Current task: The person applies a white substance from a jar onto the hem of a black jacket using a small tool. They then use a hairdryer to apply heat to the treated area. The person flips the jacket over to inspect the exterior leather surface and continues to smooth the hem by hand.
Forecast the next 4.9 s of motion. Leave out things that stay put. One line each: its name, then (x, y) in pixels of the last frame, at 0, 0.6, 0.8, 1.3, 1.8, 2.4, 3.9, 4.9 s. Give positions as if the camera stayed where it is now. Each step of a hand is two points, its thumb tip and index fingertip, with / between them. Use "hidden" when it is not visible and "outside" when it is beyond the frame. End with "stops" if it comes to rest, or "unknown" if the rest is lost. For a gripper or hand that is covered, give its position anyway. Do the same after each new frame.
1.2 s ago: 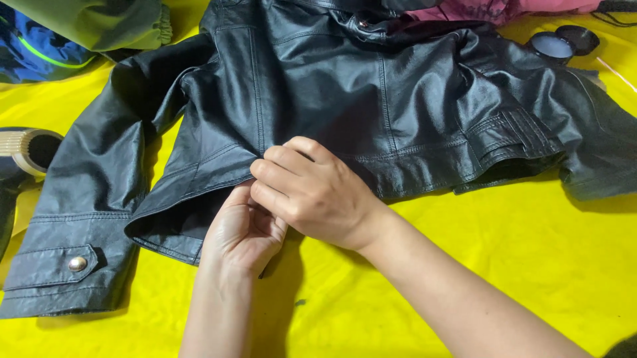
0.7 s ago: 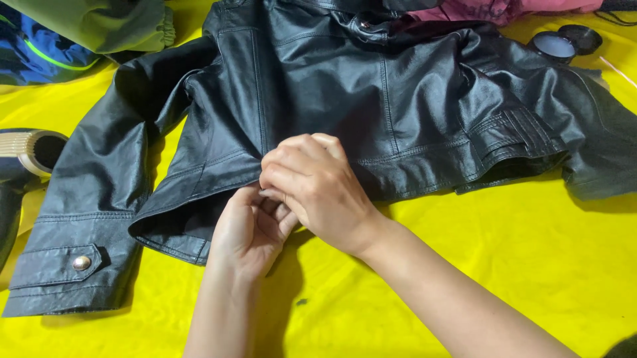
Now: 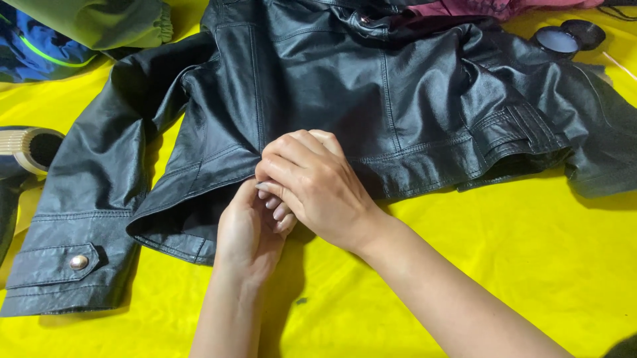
left hand: (272, 181)/(263, 198) (273, 184)/(263, 191) (269, 172)/(264, 187) (225, 201)/(244, 191) (204, 213)/(205, 226) (259, 262)/(255, 214) (226, 250)/(251, 226) (263, 205)/(269, 200)
right hand: (260, 179)/(264, 181) (264, 175)/(273, 182) (273, 167)/(278, 175) (278, 200)/(280, 179) (323, 194)/(312, 189) (306, 254)/(291, 212) (319, 219)/(295, 197) (295, 207)/(282, 202)

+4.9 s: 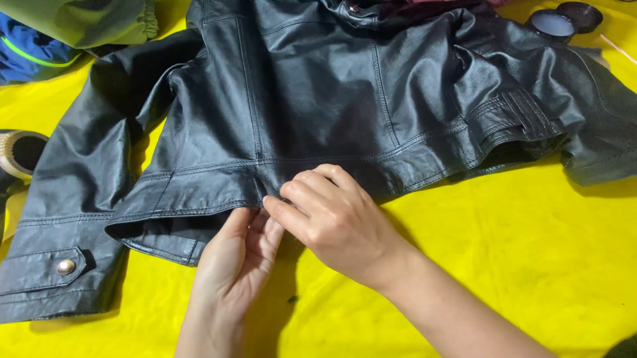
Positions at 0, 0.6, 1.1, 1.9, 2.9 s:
left hand: (254, 202)/(261, 197) (255, 207)/(253, 216) (253, 207)/(250, 212) (255, 204)/(262, 210) (175, 209)/(180, 228)
right hand: (283, 204)/(270, 200) (277, 205)/(285, 214) (288, 216)/(277, 225) (270, 203)/(264, 210) (345, 176)/(360, 191)

